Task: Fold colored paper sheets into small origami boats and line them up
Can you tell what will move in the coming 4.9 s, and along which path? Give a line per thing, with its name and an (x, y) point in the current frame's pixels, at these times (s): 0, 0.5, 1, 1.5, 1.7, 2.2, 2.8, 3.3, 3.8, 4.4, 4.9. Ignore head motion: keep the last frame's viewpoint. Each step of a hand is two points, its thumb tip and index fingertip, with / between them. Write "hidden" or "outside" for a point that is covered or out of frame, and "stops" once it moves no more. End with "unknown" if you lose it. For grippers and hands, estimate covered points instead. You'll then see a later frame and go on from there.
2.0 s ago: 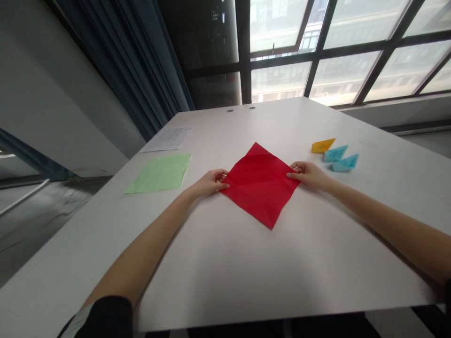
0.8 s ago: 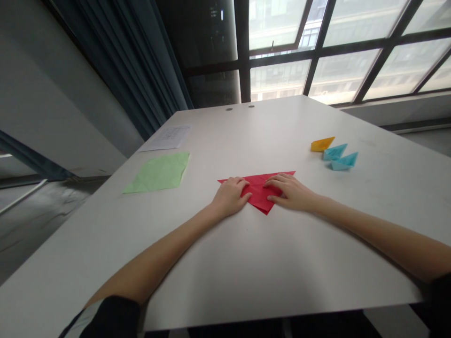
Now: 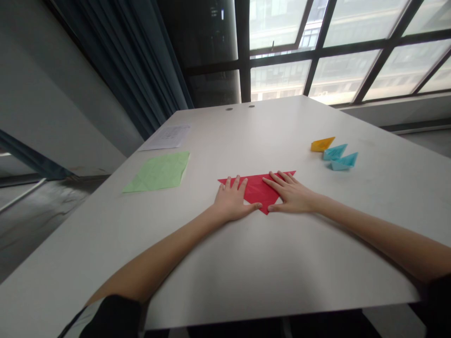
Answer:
red origami paper: (259, 191) (260, 190) (260, 190) (259, 190) (261, 188) (271, 186) (272, 186) (273, 194) (265, 186) (262, 181) (262, 191)
right hand: (269, 211)/(264, 179) (275, 208)/(268, 174) (276, 203)/(264, 188) (274, 195)/(269, 195) (276, 183)/(272, 184) (286, 161)/(284, 163) (290, 165)/(291, 164) (288, 166)/(289, 160) (285, 177)/(282, 168) (290, 177)/(284, 174) (297, 175)/(282, 178)

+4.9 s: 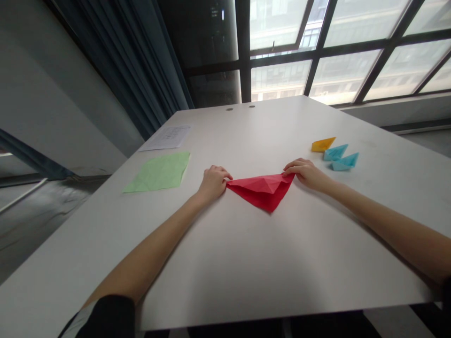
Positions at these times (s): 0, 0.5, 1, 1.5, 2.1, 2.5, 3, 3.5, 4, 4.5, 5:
red origami paper: (263, 190) (265, 192) (265, 192) (264, 193) (261, 190) (263, 188) (268, 170) (260, 173) (261, 181) stops
left hand: (225, 179)/(233, 181) (242, 188)/(242, 188) (259, 197)/(253, 182) (257, 198)/(237, 179) (245, 189)/(236, 174) (237, 176)/(230, 165) (242, 171)/(235, 158) (240, 173)/(241, 168) (244, 177)/(243, 169) (246, 176)/(244, 165) (248, 175)/(244, 165)
right hand: (297, 173)/(283, 177) (281, 183)/(274, 183) (270, 207)/(263, 180) (275, 211)/(266, 178) (284, 193)/(273, 179) (286, 174)/(282, 173) (293, 158)/(292, 161) (287, 164)/(288, 154) (282, 173)/(278, 164) (280, 174)/(278, 169) (277, 174)/(275, 169)

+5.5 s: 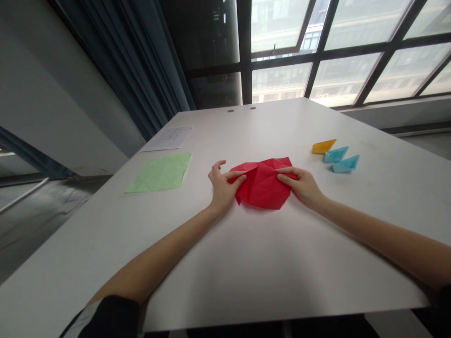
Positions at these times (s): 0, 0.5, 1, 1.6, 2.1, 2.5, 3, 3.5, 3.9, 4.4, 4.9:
red origami paper: (263, 182) (264, 182) (262, 193) (261, 207) (264, 195) (269, 181) (268, 179) (263, 184) (264, 189) (263, 193) (261, 192)
left hand: (245, 176)/(243, 174) (245, 175)/(247, 175) (253, 183)/(255, 181) (261, 193)/(262, 191) (254, 182)/(251, 174) (258, 189)/(251, 174) (260, 189)/(260, 182) (256, 191)/(249, 173) (256, 197)/(258, 195) (265, 204)/(259, 184) (260, 207)/(249, 179)
right hand: (279, 177)/(277, 171) (279, 175)/(277, 170) (275, 181)/(273, 179) (274, 198)/(272, 196) (276, 190)/(274, 188) (282, 174)/(280, 172) (278, 177)/(279, 172) (273, 186)/(271, 172) (274, 187)/(269, 186) (269, 203)/(262, 186) (272, 207)/(264, 187)

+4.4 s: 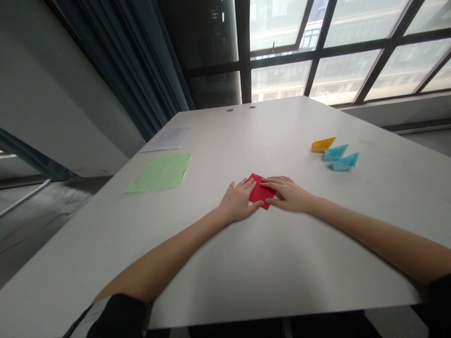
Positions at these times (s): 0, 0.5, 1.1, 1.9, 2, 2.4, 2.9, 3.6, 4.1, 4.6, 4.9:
left hand: (262, 202)/(257, 183) (258, 206)/(247, 178) (243, 194)/(244, 191) (241, 189)/(244, 189) (242, 190)/(246, 190) (250, 198)/(248, 187) (253, 201)/(247, 187) (251, 193)/(250, 195) (248, 186)/(249, 177) (247, 189)/(249, 186) (248, 191)/(252, 190)
right hand: (266, 202)/(260, 185) (270, 206)/(262, 185) (275, 194)/(264, 187) (275, 186)/(267, 178) (275, 188)/(266, 182) (272, 194)/(265, 184) (270, 200)/(265, 183) (271, 201)/(264, 185) (272, 195)/(264, 186) stops

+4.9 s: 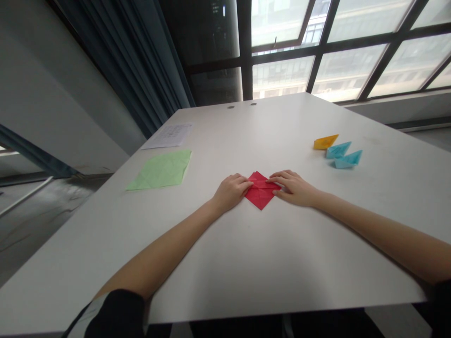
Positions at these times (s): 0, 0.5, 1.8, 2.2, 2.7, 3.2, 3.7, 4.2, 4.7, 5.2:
red origami paper: (260, 191) (261, 190) (258, 190) (260, 190) (263, 191) (263, 177) (261, 183) (263, 188) stops
left hand: (250, 188)/(254, 186) (246, 190)/(257, 187) (242, 192)/(237, 191) (238, 193)/(248, 176) (247, 187)/(250, 187) (248, 179)/(250, 177) (246, 186)/(248, 180) (244, 187)/(250, 187) (259, 194)/(258, 189) (257, 194)/(250, 192)
right hand: (274, 192)/(266, 183) (274, 192)/(264, 185) (269, 203)/(258, 189) (269, 205)/(259, 189) (274, 211)/(261, 190) (273, 178)/(269, 167) (276, 183)/(270, 175) (279, 187)/(267, 188) (270, 192)/(264, 188) (274, 188)/(273, 185)

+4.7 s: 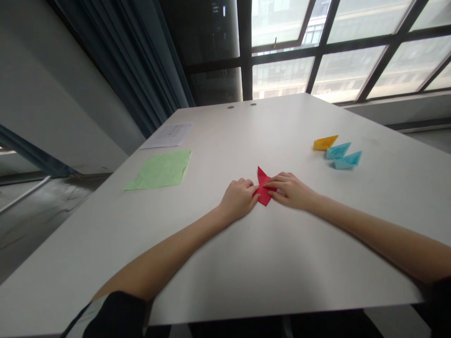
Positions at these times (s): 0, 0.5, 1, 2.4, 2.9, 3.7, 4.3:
left hand: (260, 195)/(259, 190) (257, 195)/(251, 194) (267, 211)/(270, 204) (256, 201)/(262, 193) (257, 201)/(268, 197) (258, 204)/(265, 202) (258, 204)/(265, 202)
right hand: (270, 193)/(264, 189) (275, 189)/(274, 186) (275, 186)/(271, 177) (280, 189)/(270, 188) (278, 191)/(266, 189) (279, 188)/(277, 189) (274, 188)/(272, 186)

